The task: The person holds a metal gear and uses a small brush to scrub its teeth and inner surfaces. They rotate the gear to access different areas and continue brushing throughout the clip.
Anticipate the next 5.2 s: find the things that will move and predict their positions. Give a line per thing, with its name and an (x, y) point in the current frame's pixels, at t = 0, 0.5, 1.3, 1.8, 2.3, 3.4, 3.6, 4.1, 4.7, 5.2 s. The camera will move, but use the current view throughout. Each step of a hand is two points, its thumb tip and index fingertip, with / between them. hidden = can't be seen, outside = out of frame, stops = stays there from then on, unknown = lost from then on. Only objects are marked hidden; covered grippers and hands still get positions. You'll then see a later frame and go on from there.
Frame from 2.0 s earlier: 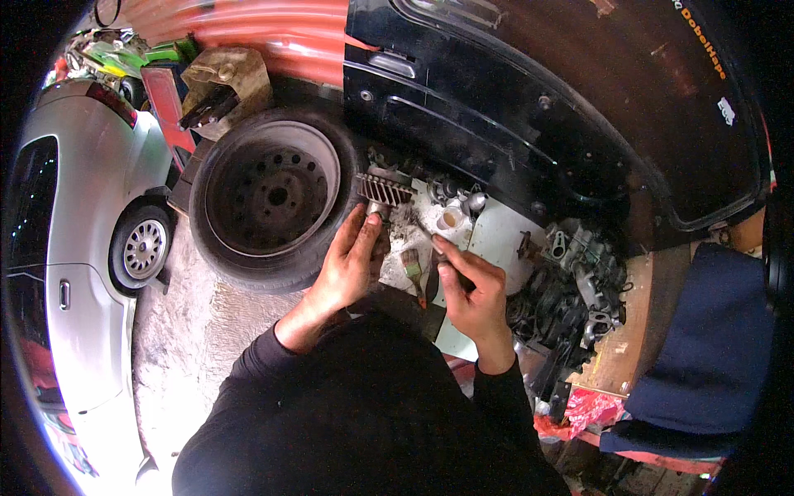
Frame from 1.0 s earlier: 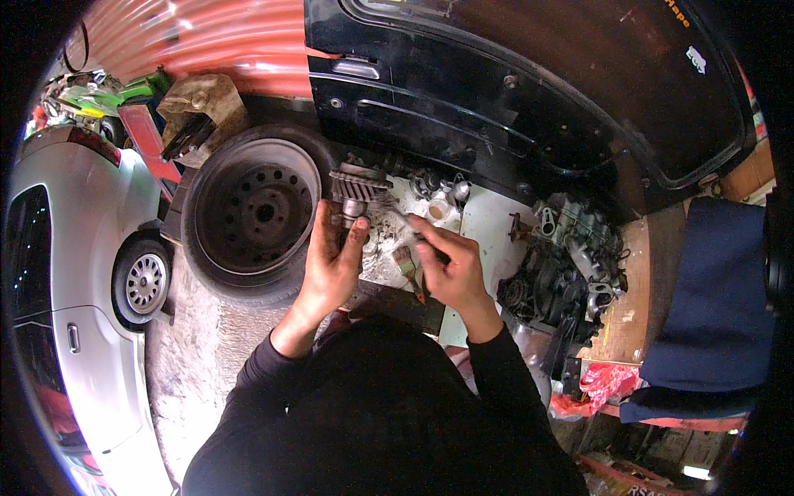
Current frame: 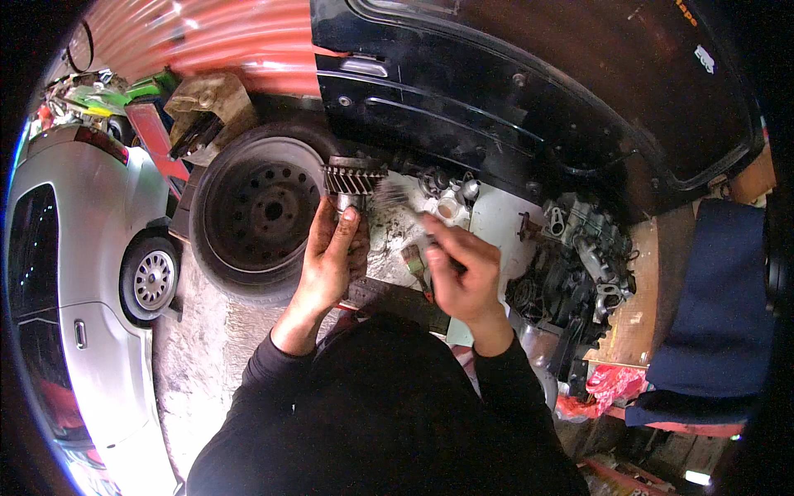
metal helical gear on a shaft: (352, 191) (355, 195) (359, 201) (349, 209) (356, 213) (360, 202) (362, 205) (353, 207) (358, 205) (342, 200)
small wire brush with dark handle: (417, 217) (414, 212) (419, 223) (428, 220) (416, 248) (423, 224) (421, 224) (415, 228) (403, 228) (395, 226)
left hand: (348, 211)/(342, 193) (347, 211)/(352, 214) (335, 211)/(363, 220) (324, 213)/(351, 240) (327, 215)/(356, 248) (359, 219)/(352, 204) (361, 225)/(342, 203) (356, 224)/(343, 205) (357, 225)/(338, 204) (347, 215)/(329, 195)
right hand: (429, 242)/(425, 207) (420, 240)/(416, 212) (425, 243)/(422, 210) (424, 253)/(424, 219) (424, 264)/(423, 233) (433, 255)/(424, 219) (432, 253)/(424, 218) (429, 256)/(420, 220) (432, 253)/(420, 222) (417, 256)/(402, 224)

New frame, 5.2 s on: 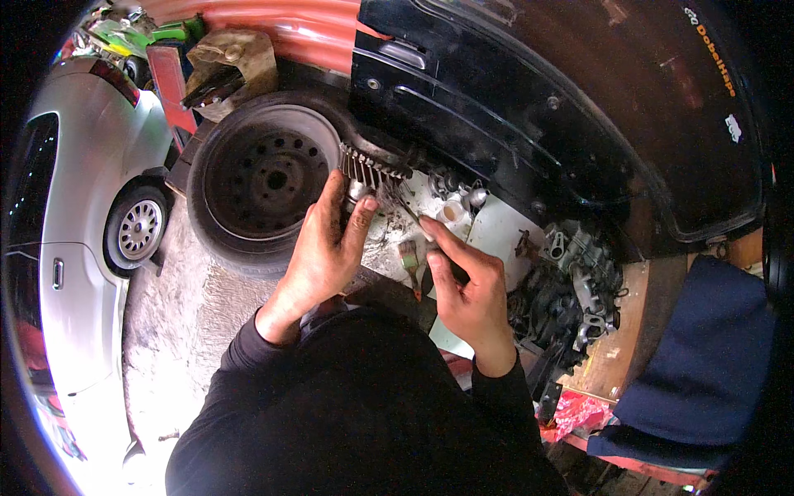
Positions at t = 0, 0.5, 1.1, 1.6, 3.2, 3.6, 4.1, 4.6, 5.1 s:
metal helical gear on a shaft: (365, 182) (381, 186) (389, 200) (393, 199) (399, 199) (382, 180) (368, 169) (369, 168) (386, 174)
small wire brush with dark handle: (416, 219) (434, 229) (451, 238) (448, 239) (436, 250) (435, 226) (423, 212) (449, 207) (421, 215)
left hand: (369, 199)/(351, 175) (376, 205)/(360, 186) (377, 218)/(374, 205) (390, 228)/(383, 202) (395, 228)/(386, 195) (381, 213)/(362, 178) (367, 204)/(350, 175) (351, 193)/(351, 171) (376, 209)/(365, 173)
right hand: (431, 254)/(423, 219) (437, 255)/(434, 220) (459, 264)/(452, 238) (436, 270)/(447, 230) (435, 272)/(438, 241) (428, 256)/(431, 220) (423, 246)/(425, 214) (435, 243)/(445, 202) (430, 251)/(424, 211)

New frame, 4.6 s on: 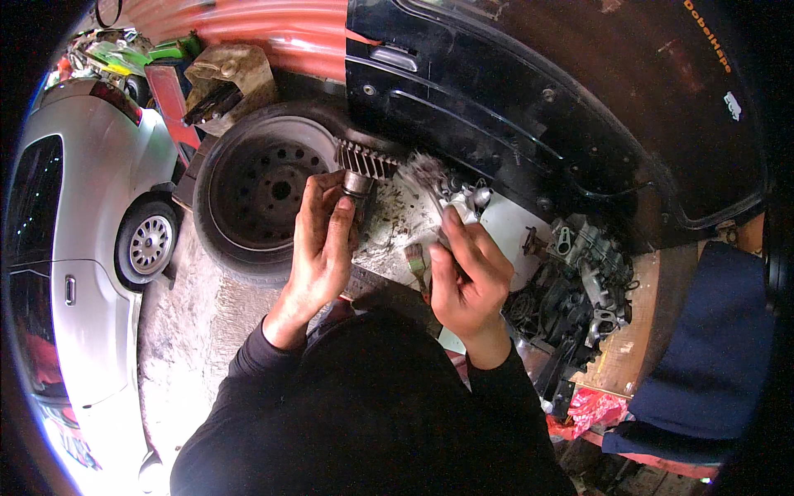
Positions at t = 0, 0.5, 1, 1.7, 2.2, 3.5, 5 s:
metal helical gear on a shaft: (361, 174) (380, 179) (381, 178) (381, 180) (380, 187) (373, 209) (402, 195)
small wire brush with dark handle: (440, 208) (416, 217) (418, 211) (433, 214) (410, 235) (455, 230) (439, 242)
left hand: (344, 199)/(345, 178) (372, 214)/(358, 179) (376, 215)/(363, 178) (373, 220)/(362, 183) (370, 219)/(360, 181) (356, 224)/(367, 218) (385, 204)/(404, 203)
right hand: (430, 245)/(435, 204) (427, 254)/(417, 214) (431, 250)/(419, 212) (436, 254)/(430, 210) (434, 262)/(424, 218) (447, 266)/(452, 229) (454, 259)/(452, 226)

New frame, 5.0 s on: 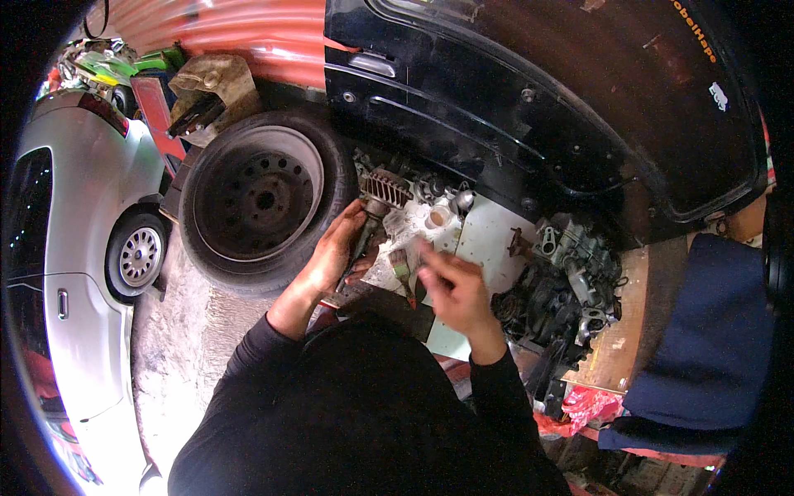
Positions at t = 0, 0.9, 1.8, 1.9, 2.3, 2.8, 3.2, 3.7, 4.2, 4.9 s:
metal helical gear on a shaft: (380, 201) (375, 202) (372, 200) (375, 203) (379, 209) (378, 211) (368, 215) (378, 224) (383, 222) (381, 215)
small wire brush with dark handle: (418, 247) (449, 228) (438, 213) (419, 229) (421, 239) (411, 277) (438, 243) (436, 254) (408, 271) (433, 236)
left hand: (362, 211)/(381, 209) (358, 217)/(369, 212) (354, 215)/(349, 198) (357, 217)/(351, 197) (365, 225)/(371, 213) (359, 228)/(361, 213) (354, 238)/(357, 219) (351, 233)/(359, 226) (352, 230)/(360, 217) (357, 231)/(357, 215)
right hand: (434, 263)/(430, 231) (436, 259)/(433, 227) (459, 244)/(438, 212) (447, 255)/(420, 228) (463, 261)/(431, 239) (450, 282)/(418, 259) (462, 277)/(431, 251) (458, 279)/(426, 254) (445, 288)/(411, 268) (460, 265)/(429, 238)

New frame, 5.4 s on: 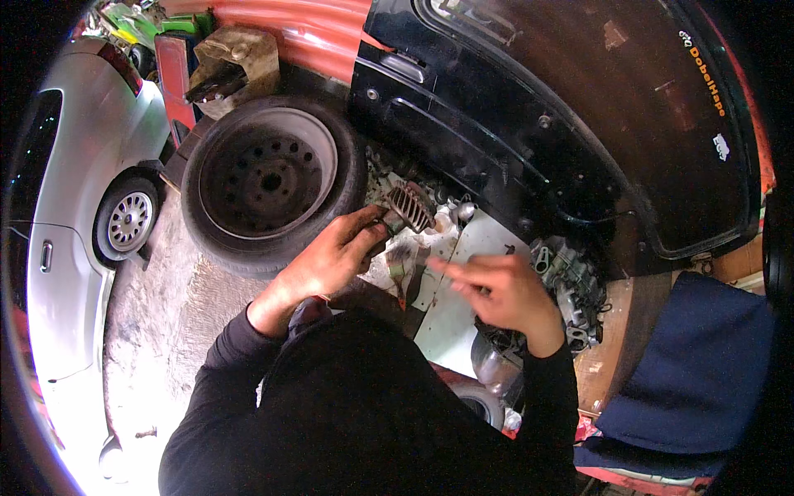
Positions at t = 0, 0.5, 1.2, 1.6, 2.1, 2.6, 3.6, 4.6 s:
metal helical gear on a shaft: (401, 216) (399, 222) (393, 215) (403, 233) (389, 221) (379, 226) (392, 204) (401, 193)
small wire brush with dark handle: (426, 262) (444, 244) (454, 221) (427, 248) (450, 227) (477, 221) (439, 229) (483, 221)
left hand: (377, 227)/(378, 206) (374, 240)/(384, 216) (374, 246)/(375, 214) (382, 266)/(384, 231) (370, 254)/(370, 216) (363, 243)/(368, 202) (368, 203)/(379, 219) (377, 191)/(384, 218)
right hand: (458, 284)/(430, 260) (472, 271)/(456, 243) (476, 254)/(457, 216) (457, 276)/(432, 248) (471, 262)/(453, 219) (456, 245)/(471, 205) (463, 265)/(444, 232) (499, 250)/(488, 220)

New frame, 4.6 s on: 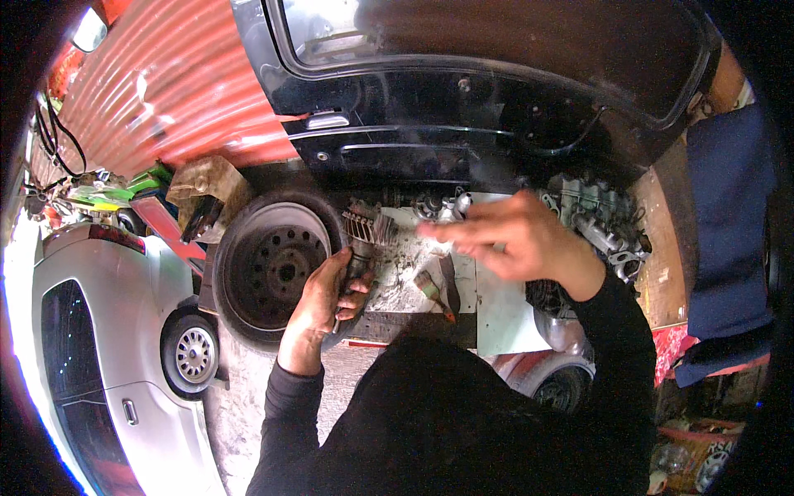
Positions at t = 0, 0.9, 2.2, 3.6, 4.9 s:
small wire brush with dark handle: (418, 229) (398, 210) (400, 239) (400, 217) (418, 215)
left hand: (343, 247)/(362, 264) (344, 248)/(360, 253) (365, 254)/(360, 250) (377, 259)/(364, 237) (362, 262)/(357, 245)
right hand: (455, 243)/(416, 229) (445, 244)/(404, 225) (450, 252)/(404, 241) (448, 245)/(407, 235) (455, 251)/(417, 239)

